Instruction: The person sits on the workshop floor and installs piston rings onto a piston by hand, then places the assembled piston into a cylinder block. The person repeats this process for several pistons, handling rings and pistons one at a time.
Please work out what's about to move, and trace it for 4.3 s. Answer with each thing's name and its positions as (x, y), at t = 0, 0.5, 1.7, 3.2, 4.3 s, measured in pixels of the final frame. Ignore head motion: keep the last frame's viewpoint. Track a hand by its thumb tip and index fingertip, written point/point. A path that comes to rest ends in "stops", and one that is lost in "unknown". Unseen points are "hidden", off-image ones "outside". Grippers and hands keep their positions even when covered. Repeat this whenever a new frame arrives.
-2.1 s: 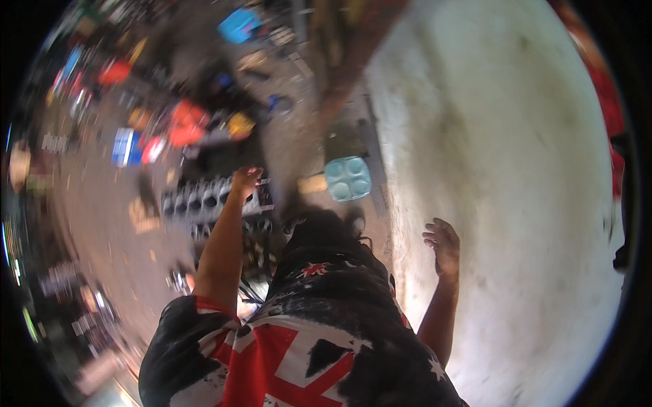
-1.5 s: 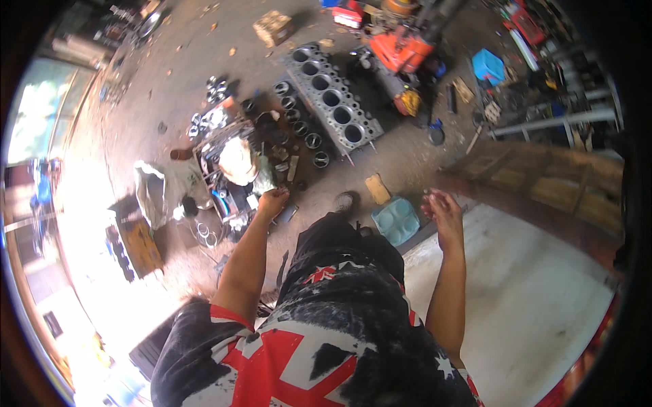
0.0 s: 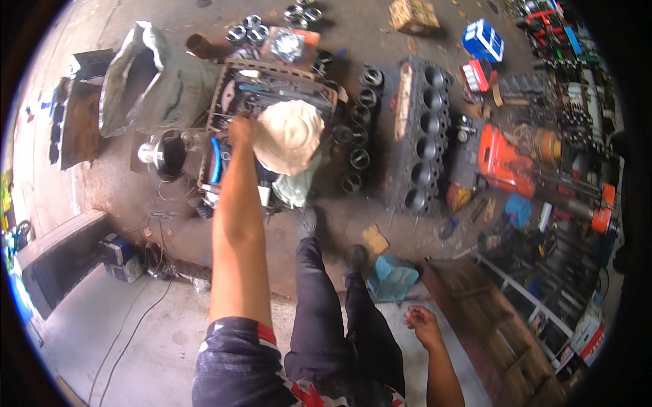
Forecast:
grey metal piston: (351, 184) (351, 184) (351, 184) (349, 179) (340, 192)
left hand: (254, 117)/(247, 116) (248, 116)/(247, 115) (345, 207)/(343, 204) (355, 188)/(337, 171) (322, 186)/(341, 183)
right hand: (407, 315)/(409, 311) (405, 311)/(406, 306) (354, 187)/(358, 182) (363, 216)/(368, 208) (350, 212)/(354, 204)

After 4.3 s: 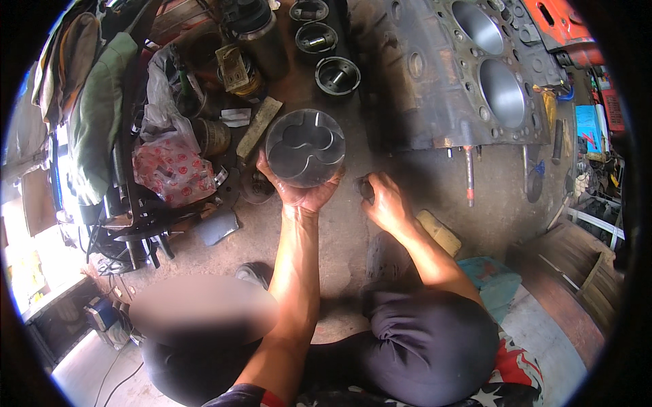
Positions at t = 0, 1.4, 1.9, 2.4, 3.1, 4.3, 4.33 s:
grey metal piston: (305, 149) (339, 148) (347, 154) (374, 178) (381, 175) stops
left hand: (260, 151)/(308, 133) (357, 175)/(314, 123) (289, 159)/(336, 133) (299, 163)/(367, 137) (324, 166)/(389, 152) (347, 163)/(392, 160) (345, 163)/(391, 159)

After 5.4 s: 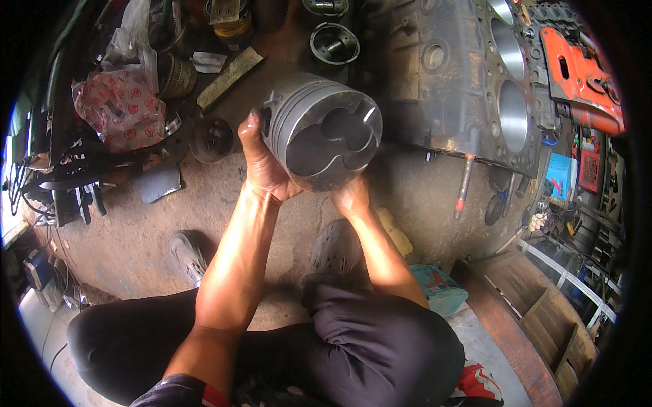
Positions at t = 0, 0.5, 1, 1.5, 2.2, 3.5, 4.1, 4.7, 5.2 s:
grey metal piston: (322, 132) (310, 117) (301, 108) stops
flanged steel cylinder: hidden (331, 172) (330, 172) (339, 173) (336, 160) (352, 157) (377, 106) (339, 106) (351, 112)
small dark metal punch: hidden hidden hidden hidden (287, 97) (313, 94) (315, 105) (313, 113) (315, 115)
left hand: (234, 112)/(310, 100) (276, 114)/(293, 103) (310, 133)/(280, 85) (291, 114)/(265, 100) (292, 100)/(293, 85) (310, 113)/(307, 100) (308, 117)/(310, 103) (307, 124)/(313, 108) (309, 124)/(311, 107)
right hand: (323, 178)/(331, 159) (321, 177)/(330, 161) (322, 177)/(329, 162) (322, 176)/(333, 164) (334, 156)/(336, 150) (343, 160)/(354, 134) (372, 120)/(399, 88) (321, 111)/(335, 78) (328, 116)/(351, 87)

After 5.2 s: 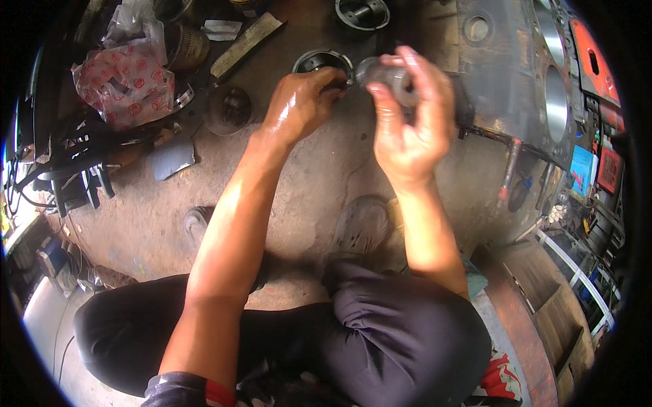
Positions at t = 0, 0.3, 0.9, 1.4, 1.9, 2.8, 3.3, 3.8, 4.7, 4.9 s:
grey metal piston: (324, 70) (324, 70) (322, 141) (323, 170) stops
grey metal piston: (362, 11) (362, 11) (362, 11) (362, 11) (335, 72) (338, 91) stops
flanged steel cylinder: (387, 79) (417, 104) (406, 119) (409, 128) (408, 120) (421, 128) (419, 128) (417, 126) (409, 115) (399, 100)
small dark metal punch: (342, 83) (335, 64) (342, 107) (371, 42) (357, 49) (328, 66) (330, 64) (329, 60) (335, 61) (340, 66)
left hand: (335, 92)/(338, 75) (335, 77)/(331, 61) (343, 113)/(341, 100) (370, 49)/(371, 36) (328, 118)/(331, 104) (336, 74)/(324, 67) (339, 71)/(324, 65) (340, 70)/(323, 63) (345, 72)/(329, 63) (347, 76)/(333, 64)
right hand: (360, 82)/(387, 51) (406, 103)/(431, 76) (405, 119)/(419, 89) (404, 129)/(418, 98) (406, 121)/(419, 91) (420, 128)/(433, 98) (418, 125)/(432, 95) (416, 123)/(431, 93) (407, 112)/(422, 83) (394, 98)/(408, 72)

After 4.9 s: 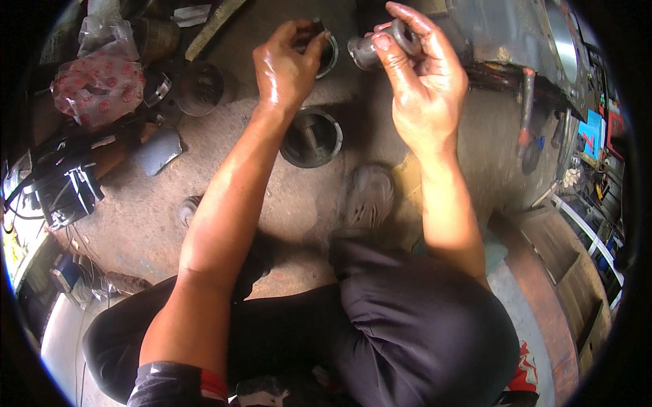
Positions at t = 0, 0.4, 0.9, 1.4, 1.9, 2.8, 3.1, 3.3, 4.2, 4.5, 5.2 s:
grey metal piston: (321, 54) (321, 54) (321, 54) (321, 54) (321, 54) (321, 54) (321, 54) (321, 54) (305, 116) (301, 133) (301, 133)
grey metal piston: outside outside outside outside outside outside outside outside outside outside (314, 18)
flanged steel cylinder: (382, 45) outside (399, 38) (421, 71) (419, 70) (404, 40) (376, 58) (388, 97) (370, 107) (381, 101) (374, 98)
small dark metal punch: (317, 26) (328, 38) (310, 24) (310, 25) (312, 30) (333, 45) (329, 44) (286, 18) (339, 75) hidden hidden
left hand: (326, 36)/(310, 26) (334, 47)/(324, 34) (320, 33)/(304, 23) (321, 33)/(305, 28) (323, 37)/(307, 31) (330, 59)/(326, 41) (331, 52)/(325, 36) (300, 18)/(288, 15) (334, 89)/(330, 75) outside (303, 66)/(303, 56)
right hand: (375, 42)/(387, 14) (352, 6)/outside (385, 37)/(417, 1) (416, 69)/(434, 41) (412, 67)/(431, 41) (360, 55)/(408, 11) (352, 66)/(384, 29) (378, 93)/(387, 69) (357, 105)/(359, 84) (370, 97)/(373, 77) (364, 96)/(366, 71)

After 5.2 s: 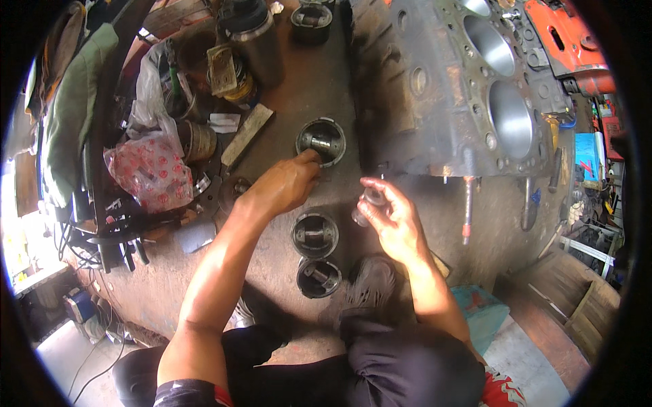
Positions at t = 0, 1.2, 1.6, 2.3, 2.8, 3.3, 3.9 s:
grey metal piston: (321, 142) (323, 159) (324, 168) stops
small dark metal punch: hidden hidden hidden (290, 140) (308, 140) (282, 138) (320, 126)
left hand: (315, 178)/(315, 169) (306, 148)/(295, 148) (315, 152)/(304, 149) (308, 148)/(293, 139) (325, 154)/(306, 137) (299, 146)/(291, 142) (325, 136)/(320, 128)

